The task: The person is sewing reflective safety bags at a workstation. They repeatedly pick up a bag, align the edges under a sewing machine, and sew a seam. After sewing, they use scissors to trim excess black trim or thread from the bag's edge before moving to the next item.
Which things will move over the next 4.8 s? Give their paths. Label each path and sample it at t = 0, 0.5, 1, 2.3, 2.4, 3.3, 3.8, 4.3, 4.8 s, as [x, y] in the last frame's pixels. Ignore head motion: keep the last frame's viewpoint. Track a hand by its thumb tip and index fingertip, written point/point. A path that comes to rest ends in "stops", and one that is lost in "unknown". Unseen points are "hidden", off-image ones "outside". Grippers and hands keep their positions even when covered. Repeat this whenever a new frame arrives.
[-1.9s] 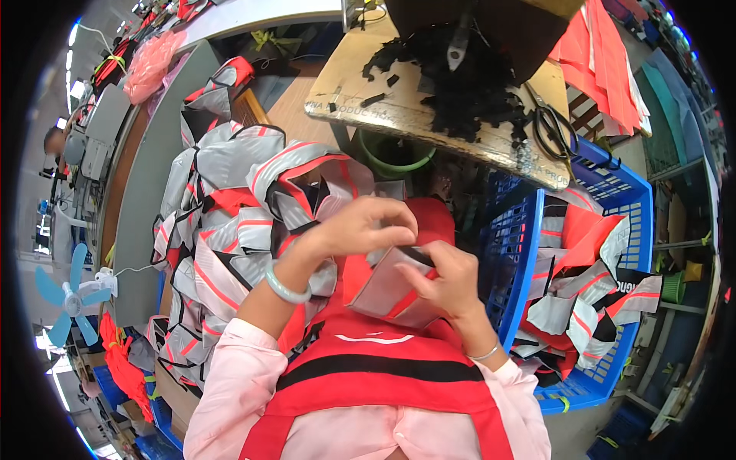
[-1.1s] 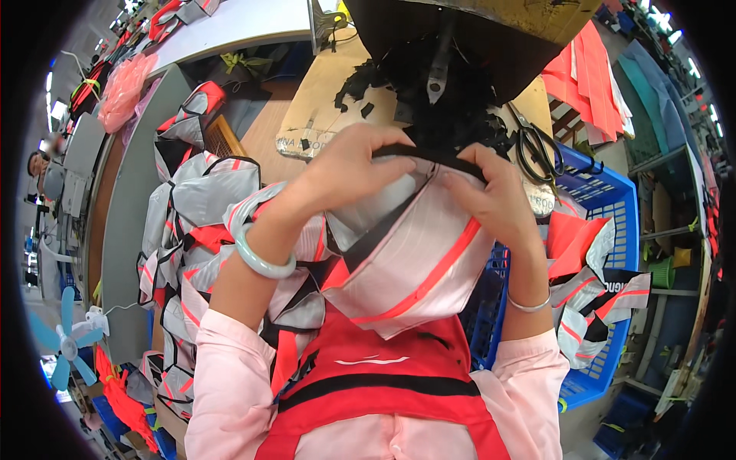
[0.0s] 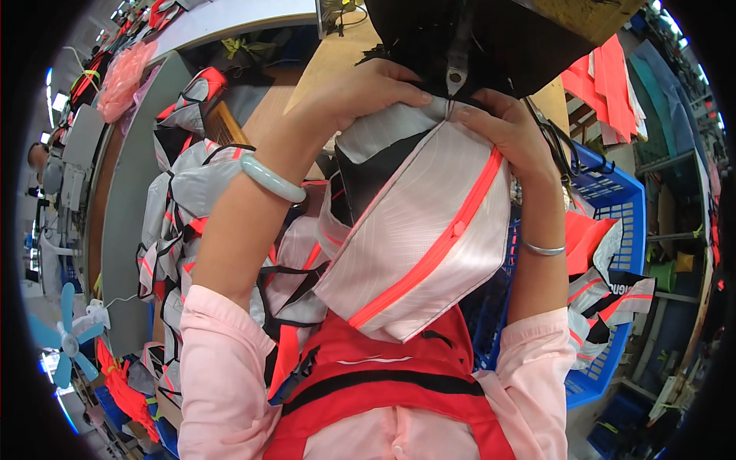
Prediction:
grey bag panel with orange stripe: [416, 224] [385, 281] [426, 314] [406, 193] [408, 193] [387, 259] [447, 277] [422, 216] [426, 186]
left hand: [426, 98]/[413, 85] [465, 237]/[453, 225] [431, 287]/[424, 266] [418, 100]/[403, 94] [417, 98]/[402, 91] [501, 246]/[472, 235] [425, 237]/[431, 221] [401, 148]/[408, 132] [406, 114]/[407, 102]
right hand: [462, 115]/[462, 110] [397, 295]/[391, 267] [462, 288]/[468, 279] [471, 114]/[471, 115] [471, 111]/[471, 112] [417, 287]/[406, 260] [463, 247]/[469, 224] [472, 173]/[479, 156] [467, 132]/[470, 125]

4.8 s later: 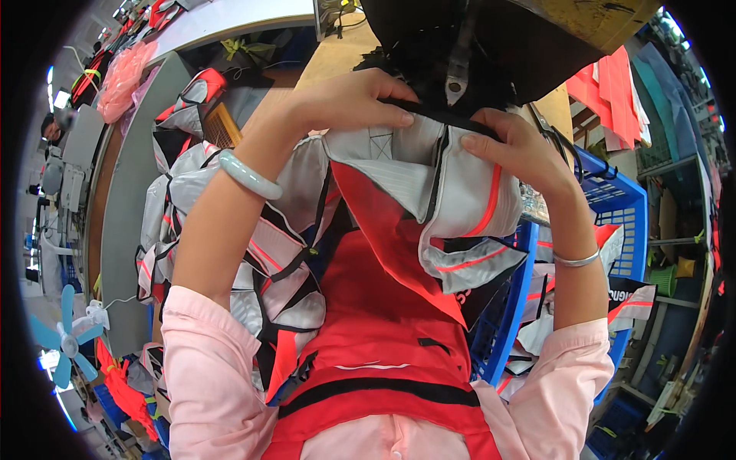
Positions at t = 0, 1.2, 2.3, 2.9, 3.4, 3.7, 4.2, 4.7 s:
grey bag panel with orange stripe: [425, 195] [387, 268] [388, 318] [466, 280] [458, 220] [458, 212] [462, 204] [463, 206]
left hand: [406, 122]/[407, 108] [483, 264]/[489, 245] [364, 365]/[360, 343] [426, 250]/[419, 222] [425, 135]/[417, 127] [423, 121]/[417, 115] [426, 107]/[418, 99] [423, 106]/[418, 97]
right hand: [468, 141]/[471, 133] [435, 306]/[435, 284] [423, 339]/[433, 339] [498, 258]/[504, 245] [478, 144]/[483, 144] [470, 130]/[473, 129] [472, 119]/[474, 121] [481, 125]/[486, 131]

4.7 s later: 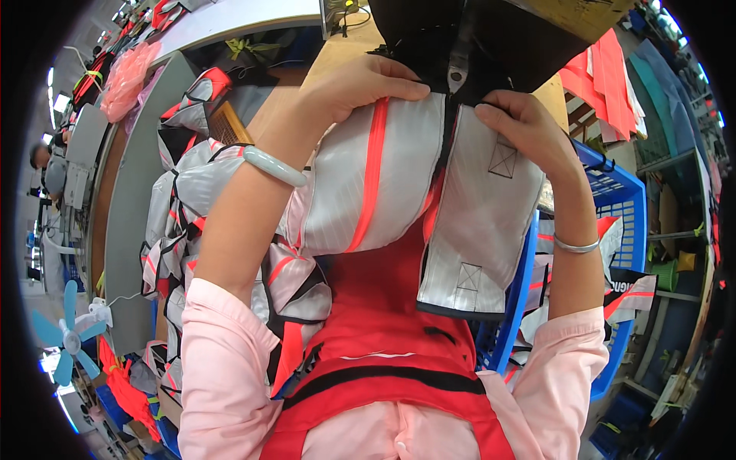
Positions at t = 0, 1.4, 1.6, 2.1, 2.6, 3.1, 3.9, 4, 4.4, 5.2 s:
grey bag panel with orange stripe: [466, 195] [634, 295] [598, 258] stops
grey bag panel with orange stripe: hidden [345, 260] [339, 254] [385, 286] [405, 267] [411, 192] [411, 176] [406, 202] [408, 286] [395, 315]
left hand: [426, 96]/[421, 89] [445, 318]/[439, 308] [448, 294]/[442, 281] [403, 258]/[413, 246] [413, 209]/[422, 194] [427, 118]/[416, 121] [413, 93]/[406, 91] [407, 122]/[399, 116] [462, 227]/[451, 220] [404, 362]/[392, 339]
right hand: [481, 113]/[486, 120] [658, 274]/[676, 240] [453, 302]/[467, 253] [438, 294]/[445, 283] [465, 222]/[472, 204] [465, 133]/[464, 130] [486, 116]/[482, 113] [480, 189]/[475, 171] [399, 236]/[393, 218] [453, 331]/[457, 321]

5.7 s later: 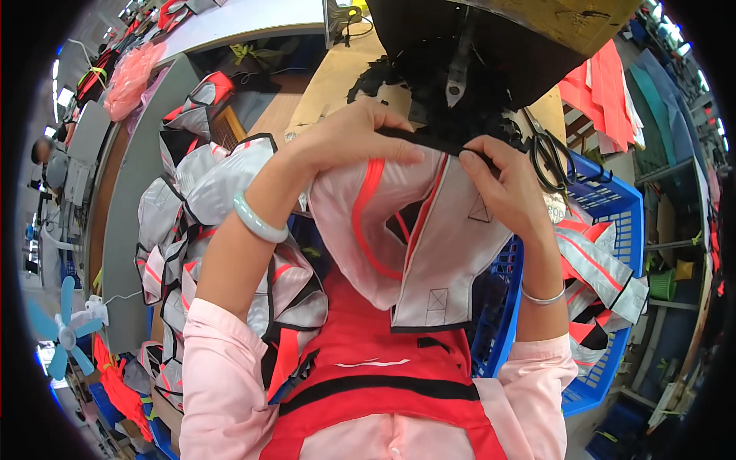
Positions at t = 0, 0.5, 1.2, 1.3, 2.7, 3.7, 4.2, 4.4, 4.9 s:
grey bag panel with orange stripe: [414, 230] [419, 215] [405, 240] [403, 256] hidden hidden hidden hidden hidden
grey, orange and black bag panel: hidden hidden hidden hidden [277, 274] [430, 310] [430, 245] [424, 224] [422, 203]
left hand: [414, 159]/[406, 147] [419, 124]/[413, 115] [404, 138]/[398, 126] [401, 148]/[394, 135] [153, 256]/[159, 252] [393, 265]/[424, 250] [424, 196]/[426, 185] [415, 152]/[413, 142] [423, 125]/[420, 121]
right hand: [469, 158]/[470, 157] [467, 126]/[468, 128] [487, 201]/[485, 195] [480, 235]/[477, 227] [461, 321]/[475, 323] [457, 296]/[461, 282] [481, 198]/[480, 189] [470, 163]/[471, 161] [468, 132]/[467, 135]

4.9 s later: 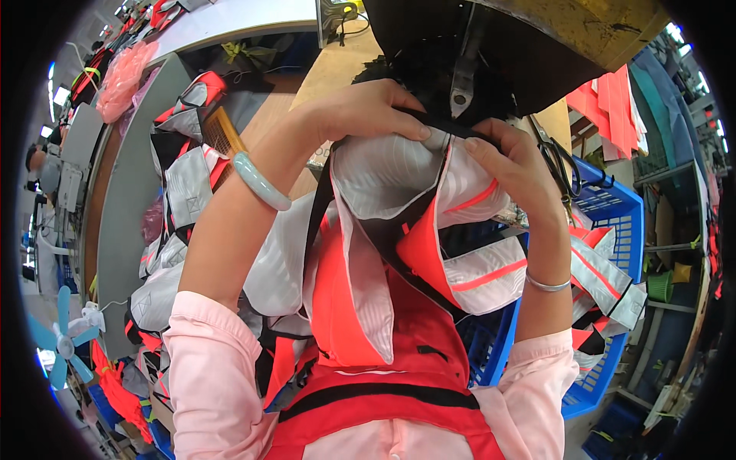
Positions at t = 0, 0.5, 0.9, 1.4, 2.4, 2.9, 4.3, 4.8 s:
grey, orange and black bag panel: [420, 219] [421, 216] [410, 244] [399, 283] [430, 318] [635, 384] [493, 262] [497, 231]
grey bag panel with orange flap: hidden hidden hidden hidden hidden hidden [369, 271] [375, 223]
left hand: [422, 134]/[418, 129] [424, 123]/[424, 116] [413, 168]/[416, 152] [495, 262]/[478, 266] [407, 419]/[402, 403] outside [423, 177]/[421, 170] [429, 123]/[426, 116]
right hand: [471, 143]/[469, 145] [472, 127]/[470, 129] [489, 259]/[485, 250] [435, 303]/[435, 290] [376, 374]/[371, 340] unknown

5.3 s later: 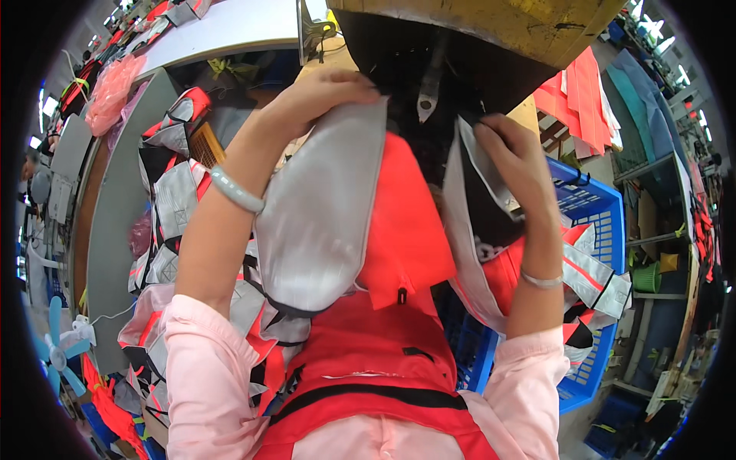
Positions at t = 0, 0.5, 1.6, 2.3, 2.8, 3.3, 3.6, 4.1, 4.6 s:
black-handled scissors: [521, 162] [521, 162] [424, 328] [425, 317] [428, 313] [447, 295] [520, 181] [517, 160] [517, 160]
grey, orange and black bag panel: [483, 224] [555, 343] stops
grey bag panel with orange flap: [351, 213] [364, 311] [369, 332] [370, 342] [371, 329] [374, 325] [375, 323] [349, 258] [349, 225]
left hand: [374, 102]/[379, 102] [386, 281]/[393, 271] [390, 273]/[389, 265] [404, 290]/[407, 279] [394, 267]/[395, 259] [397, 264]/[397, 258] [381, 269]/[381, 261] [389, 171]/[389, 163] [397, 127]/[397, 120]
right hand: [482, 130]/[479, 131] [709, 252]/[712, 243] [404, 373]/[431, 325] [409, 352]/[435, 314] [421, 340]/[441, 314] [443, 317]/[452, 302] [516, 191]/[533, 190] [375, 225]/[363, 214] [380, 172]/[370, 165]

